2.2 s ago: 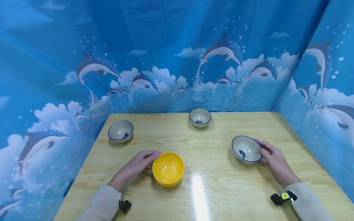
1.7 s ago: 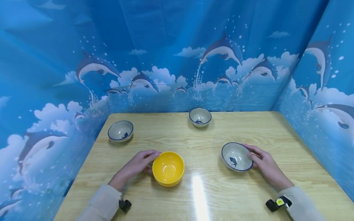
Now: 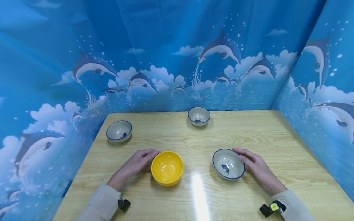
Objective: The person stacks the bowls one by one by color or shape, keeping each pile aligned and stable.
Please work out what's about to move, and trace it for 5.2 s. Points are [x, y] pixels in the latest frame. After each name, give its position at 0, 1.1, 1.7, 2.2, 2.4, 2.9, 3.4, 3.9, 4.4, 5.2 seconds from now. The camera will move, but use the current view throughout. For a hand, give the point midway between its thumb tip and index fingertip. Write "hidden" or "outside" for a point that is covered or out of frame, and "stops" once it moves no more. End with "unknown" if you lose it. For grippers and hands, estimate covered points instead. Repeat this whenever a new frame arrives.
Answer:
blue-rimmed ceramic fish bowl: [119, 131] [119, 131] [119, 131] [119, 131] [119, 131] [119, 131] [119, 131] [123, 131] [135, 129] [161, 129]
left hand: [158, 152] [128, 126] [111, 124] [105, 126] [103, 127] [106, 130] [108, 131] [111, 131] [123, 127] [151, 123]

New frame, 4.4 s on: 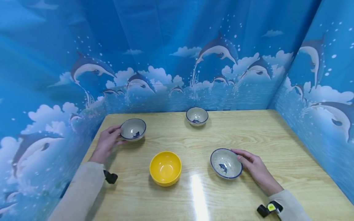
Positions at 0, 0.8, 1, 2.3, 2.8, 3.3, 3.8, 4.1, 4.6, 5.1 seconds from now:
blue-rimmed ceramic fish bowl: [133, 130] [159, 129] [166, 130] [203, 140] [214, 147] [221, 152] [225, 156] [225, 157] [226, 159] [228, 160]
left hand: [121, 127] [149, 124] [155, 124] [193, 131] [204, 137] [211, 140] [216, 145] [217, 146] [218, 148] [218, 150]

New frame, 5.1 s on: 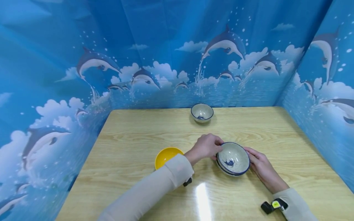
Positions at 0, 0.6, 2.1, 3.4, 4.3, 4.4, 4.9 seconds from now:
blue-rimmed ceramic fish bowl: [202, 113] [202, 113] [202, 113] [202, 113] [205, 112] [206, 112] [212, 111]
left hand: [224, 148] [224, 143] [194, 111] [192, 110] [194, 109] [194, 108] [201, 105]

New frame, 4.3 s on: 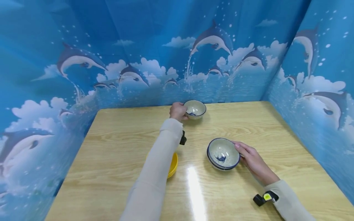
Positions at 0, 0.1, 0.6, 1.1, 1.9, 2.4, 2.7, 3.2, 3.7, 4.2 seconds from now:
blue-rimmed ceramic fish bowl: [195, 109] [195, 109] [201, 108] [214, 117] [218, 128] [224, 138] [225, 142] [225, 147] stops
left hand: [184, 106] [184, 105] [191, 102] [203, 110] [208, 120] [212, 129] [214, 131] [216, 135] [216, 137] [216, 138]

